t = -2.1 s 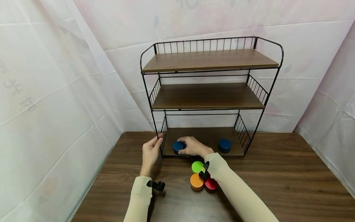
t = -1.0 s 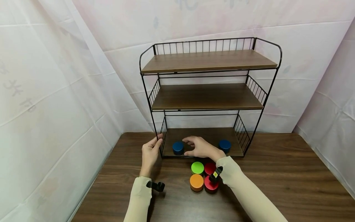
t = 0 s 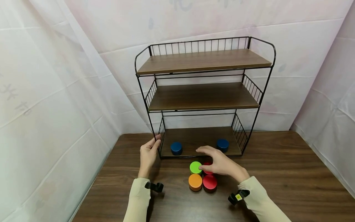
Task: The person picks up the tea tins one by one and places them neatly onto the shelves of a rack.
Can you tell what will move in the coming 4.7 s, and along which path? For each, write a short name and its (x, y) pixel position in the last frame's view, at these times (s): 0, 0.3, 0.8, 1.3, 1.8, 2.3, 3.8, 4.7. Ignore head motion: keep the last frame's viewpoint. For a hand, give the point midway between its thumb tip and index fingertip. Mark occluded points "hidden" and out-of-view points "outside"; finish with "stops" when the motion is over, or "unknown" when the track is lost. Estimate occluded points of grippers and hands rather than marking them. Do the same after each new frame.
right hand: (193, 161) (198, 164) (205, 166) (210, 166) (211, 168) (211, 169) (206, 169) (207, 169)

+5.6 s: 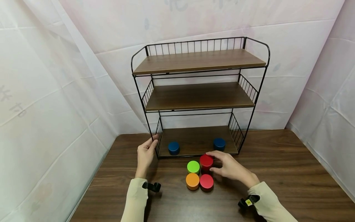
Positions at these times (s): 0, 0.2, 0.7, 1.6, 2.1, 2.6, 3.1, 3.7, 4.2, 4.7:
red round tea tin: (206, 162) (208, 158) (213, 147) (218, 124) (222, 109) (226, 98) (226, 95) stops
right hand: (204, 163) (205, 159) (210, 149) (216, 126) (221, 111) (224, 100) (224, 95) stops

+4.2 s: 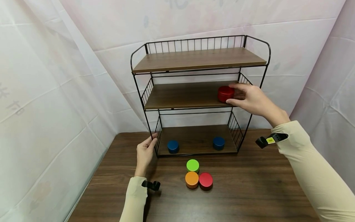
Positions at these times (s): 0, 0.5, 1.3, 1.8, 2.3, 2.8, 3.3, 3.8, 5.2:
right hand: (224, 93) (224, 93) (227, 94) (235, 103) (229, 128) (224, 153) (219, 167) (213, 176) (203, 182)

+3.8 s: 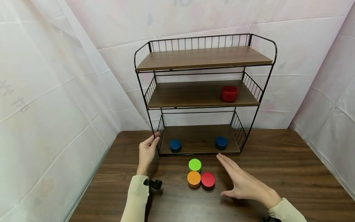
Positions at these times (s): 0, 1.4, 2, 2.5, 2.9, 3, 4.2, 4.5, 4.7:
red round tea tin: (208, 181) (208, 181) (208, 181) (208, 181) (208, 181) (208, 181) (209, 179) (210, 176) (210, 172)
right hand: (215, 176) (205, 182) (205, 181) (203, 181) (203, 181) (203, 181) (204, 180) (205, 177) (205, 173)

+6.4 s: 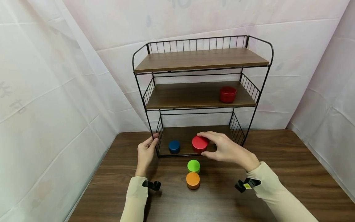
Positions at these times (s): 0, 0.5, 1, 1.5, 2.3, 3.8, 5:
red round tea tin: (200, 144) (197, 137) (191, 126) (187, 119) (174, 109) (170, 96) (167, 96)
right hand: (195, 146) (193, 138) (187, 127) (182, 119) (169, 109) (165, 95) (162, 95)

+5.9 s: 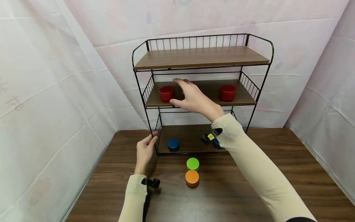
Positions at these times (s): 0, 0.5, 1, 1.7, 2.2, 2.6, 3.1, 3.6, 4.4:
right hand: (167, 90) (177, 96) (180, 122) (188, 159) (196, 179) (196, 183) (192, 184) (187, 182) (183, 181)

